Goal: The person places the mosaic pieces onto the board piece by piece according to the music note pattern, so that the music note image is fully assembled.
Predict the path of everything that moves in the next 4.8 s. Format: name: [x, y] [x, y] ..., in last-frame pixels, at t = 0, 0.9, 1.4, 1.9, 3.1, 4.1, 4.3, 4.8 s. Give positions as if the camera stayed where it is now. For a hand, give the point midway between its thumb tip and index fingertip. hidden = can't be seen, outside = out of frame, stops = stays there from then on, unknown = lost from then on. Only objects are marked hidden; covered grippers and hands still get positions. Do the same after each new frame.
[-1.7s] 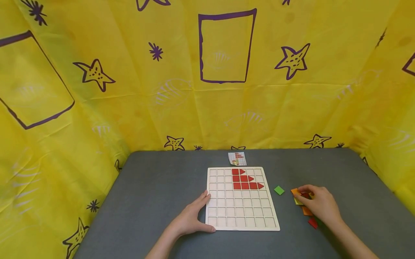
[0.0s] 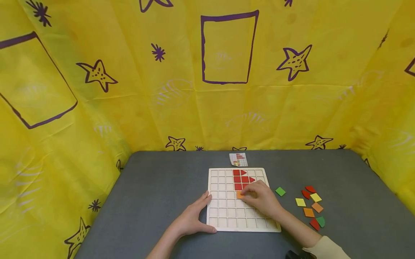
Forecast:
green square tile: [280, 191] [280, 191] [281, 191] [274, 190] [240, 203] stops
right hand: [240, 199] [265, 191] [281, 195] [274, 193] [240, 207] [298, 210] [306, 214] [301, 214]

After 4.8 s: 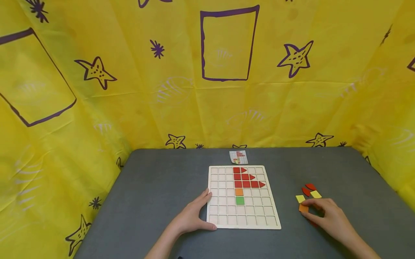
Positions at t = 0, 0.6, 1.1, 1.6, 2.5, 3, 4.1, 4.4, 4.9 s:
orange square tile: [303, 208] [296, 207] [266, 208] [245, 210] [241, 209] stops
red quarter-circle tile: [315, 222] [315, 222] [315, 222] [315, 222] [315, 222] [315, 222] [312, 217] [306, 216] [271, 213]
right hand: [301, 212] [296, 211] [267, 212] [245, 216] [244, 213] [294, 219] [308, 221] [301, 219] [268, 217]

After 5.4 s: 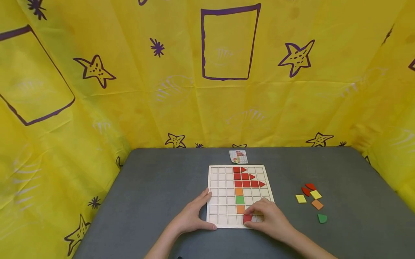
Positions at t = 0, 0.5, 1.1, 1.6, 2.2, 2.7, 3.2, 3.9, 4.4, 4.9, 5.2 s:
yellow square tile: [301, 199] [301, 199] [301, 199] [301, 199] [299, 197] [281, 197] [244, 207] [231, 209] stops
right hand: [243, 223] [240, 222] [246, 214] [289, 199] [299, 201] [281, 201] [244, 211] [232, 214] [251, 205] [285, 204] [306, 203]

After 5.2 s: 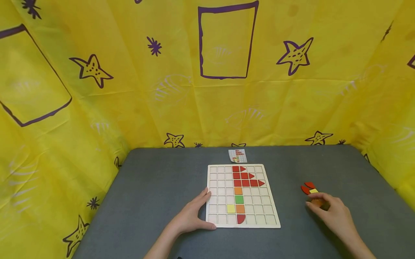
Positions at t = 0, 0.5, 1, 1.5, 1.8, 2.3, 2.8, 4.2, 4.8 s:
yellow square tile: [314, 191] [314, 191] [314, 191] [314, 192] [314, 191] [289, 195] [244, 214] [232, 219] [232, 219]
right hand: [306, 202] [317, 204] [317, 202] [316, 196] [315, 195] [289, 200] [244, 219] [260, 215] [308, 203]

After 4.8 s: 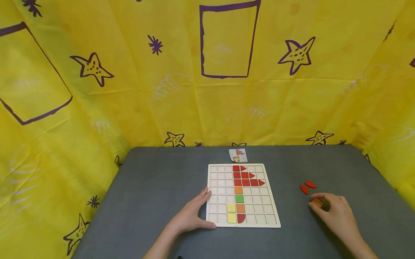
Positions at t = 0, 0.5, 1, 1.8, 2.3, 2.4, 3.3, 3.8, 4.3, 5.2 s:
pale orange square tile: [316, 203] [311, 203] [278, 200] [225, 208] [222, 208] stops
green quarter-circle tile: [322, 217] [322, 217] [322, 217] [322, 217] [322, 217] [322, 217] [323, 217] [323, 217] [319, 215] [260, 206]
right hand: [308, 203] [308, 203] [275, 201] [221, 211] [221, 211] [226, 209] [303, 212] [318, 219] [316, 215] [256, 209]

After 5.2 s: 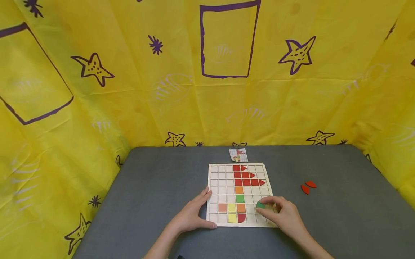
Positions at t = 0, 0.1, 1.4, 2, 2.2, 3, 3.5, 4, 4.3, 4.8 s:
green quarter-circle tile: [261, 206] [255, 207] [223, 218] stops
right hand: [257, 209] [251, 210] [220, 221] [218, 221] [218, 221] [219, 221] [220, 221] [220, 218] [220, 220] [221, 221]

